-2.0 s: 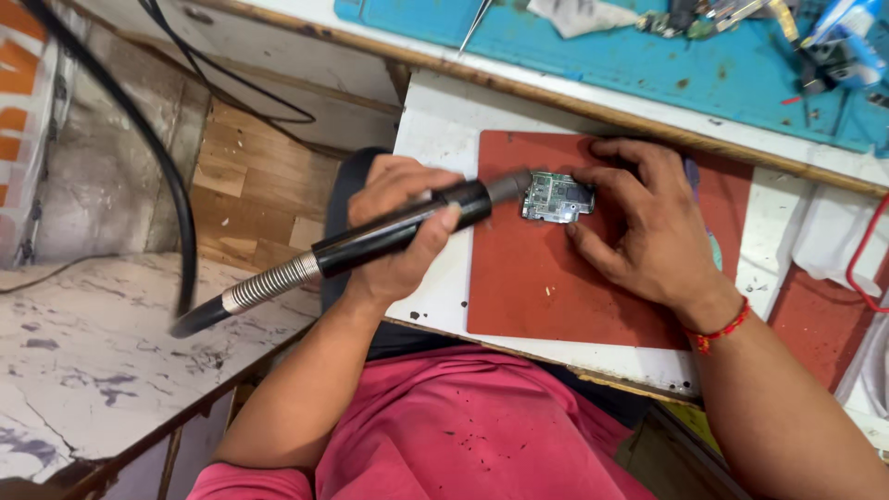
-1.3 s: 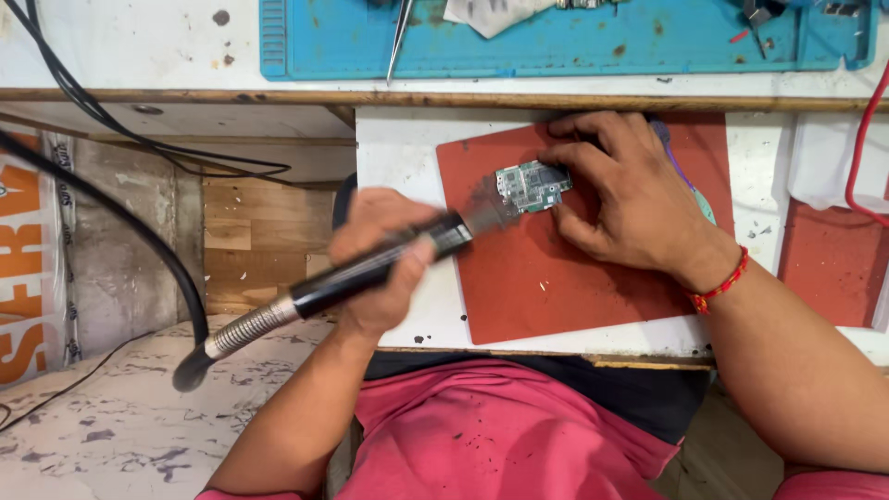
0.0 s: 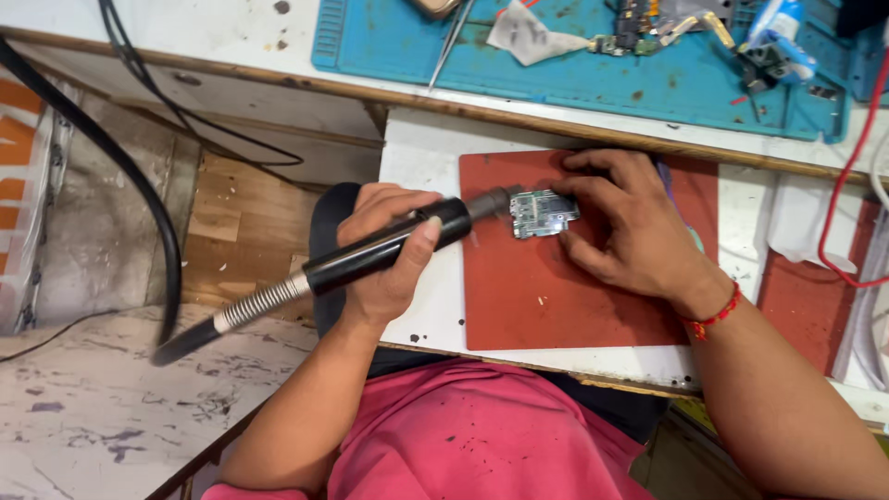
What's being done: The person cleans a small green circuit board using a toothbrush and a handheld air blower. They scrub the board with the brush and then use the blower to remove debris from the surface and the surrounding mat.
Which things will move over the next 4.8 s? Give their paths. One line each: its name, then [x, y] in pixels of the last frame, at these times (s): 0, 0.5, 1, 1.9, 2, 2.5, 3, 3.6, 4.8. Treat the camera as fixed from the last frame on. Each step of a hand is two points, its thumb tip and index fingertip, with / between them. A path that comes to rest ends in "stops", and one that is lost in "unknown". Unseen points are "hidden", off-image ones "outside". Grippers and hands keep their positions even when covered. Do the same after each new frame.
black hot air blower handpiece: [389, 246] [395, 257] [402, 266] [420, 269] [415, 264] [419, 265] [412, 266] [404, 253] [416, 263]
left hand: [445, 237]/[440, 215] [444, 234]/[439, 209] [448, 242]/[448, 222] [473, 261]/[466, 223] [475, 269]/[471, 228] [473, 263]/[467, 216] [457, 252]/[453, 216] [459, 246]/[455, 210] [468, 254]/[463, 216]
right hand: [568, 237]/[560, 185] [568, 234]/[562, 183] [569, 234]/[564, 176] [562, 228]/[555, 184] [563, 228]/[555, 186] [563, 230]/[555, 186] [572, 215]/[569, 176] [568, 224]/[563, 171] [572, 235]/[559, 184]

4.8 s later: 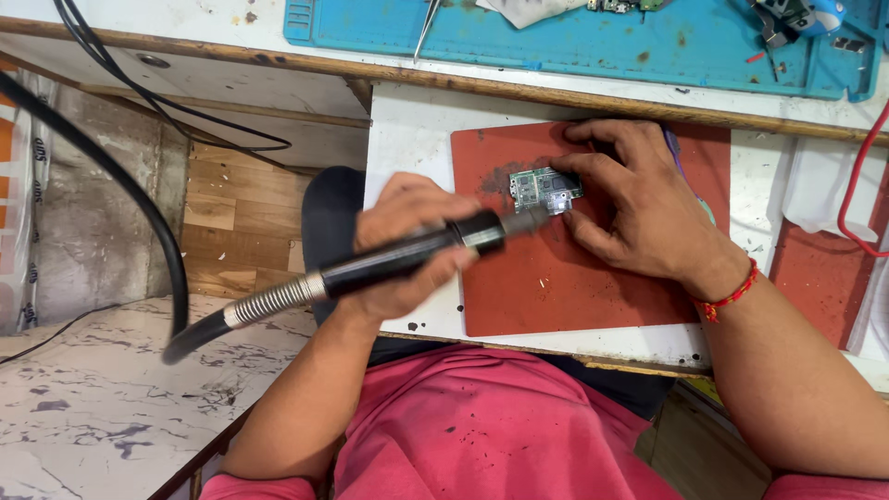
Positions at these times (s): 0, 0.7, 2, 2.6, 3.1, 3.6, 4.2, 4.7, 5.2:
black hot air blower handpiece: [413, 256] [403, 254] [411, 223] [420, 227] [413, 221] [415, 227] [413, 232] [418, 235] [405, 238]
small green circuit board: [545, 190] [549, 179] [564, 170] [557, 181] [554, 180] [543, 177] [542, 181] [555, 167] [561, 173]
left hand: [466, 244]/[460, 203] [456, 231]/[447, 199] [470, 215]/[468, 178] [474, 213]/[470, 178] [471, 215]/[467, 181] [472, 208]/[462, 174] [475, 217]/[468, 183] [470, 217]/[470, 193] [462, 226]/[461, 190]
right hand: [576, 217]/[561, 165] [577, 208]/[570, 152] [585, 199]/[604, 135] [596, 188]/[590, 147] [592, 191]/[590, 143] [582, 189]/[581, 141] [582, 190]/[582, 145] [587, 187]/[590, 133] [582, 203]/[579, 143]

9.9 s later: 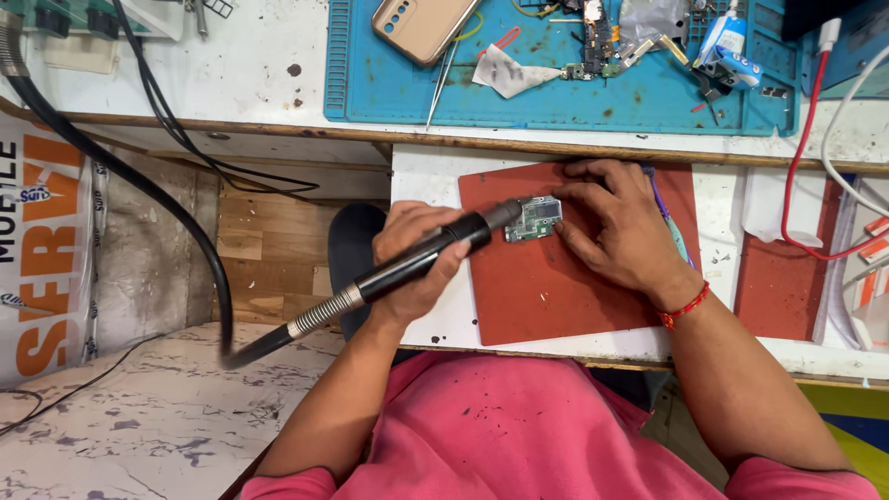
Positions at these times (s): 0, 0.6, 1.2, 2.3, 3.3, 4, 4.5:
small green circuit board: [532, 218] [528, 212] [527, 214] [536, 204] stops

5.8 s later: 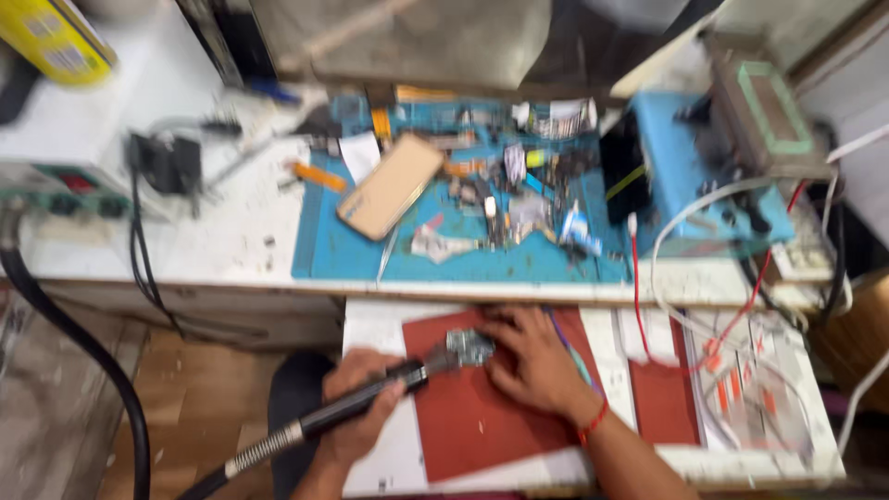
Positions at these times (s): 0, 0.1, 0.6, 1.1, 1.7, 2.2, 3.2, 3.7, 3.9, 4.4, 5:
black hot air blower handpiece: [364, 399] [367, 398] [372, 398] [365, 391] [369, 389] [370, 386] [380, 399] [375, 391] [383, 400] [375, 395] [376, 392]
right hand: [495, 365]/[484, 327] [493, 367]/[480, 328] [492, 363]/[482, 325] [487, 354]/[476, 315] [485, 349]/[479, 318] stops

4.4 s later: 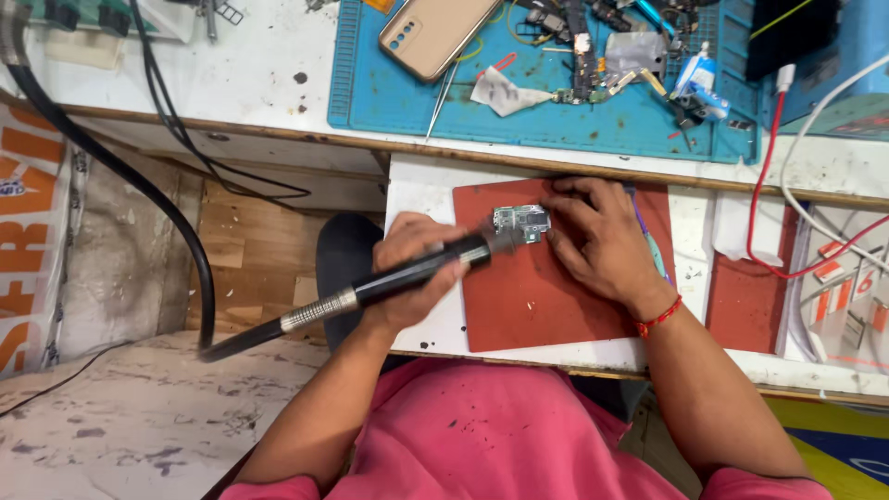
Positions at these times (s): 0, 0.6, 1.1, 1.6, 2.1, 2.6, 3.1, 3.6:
black hot air blower handpiece: [422, 271] [424, 268] [429, 273] [429, 278] [420, 266] [410, 257] [416, 266] [425, 260]

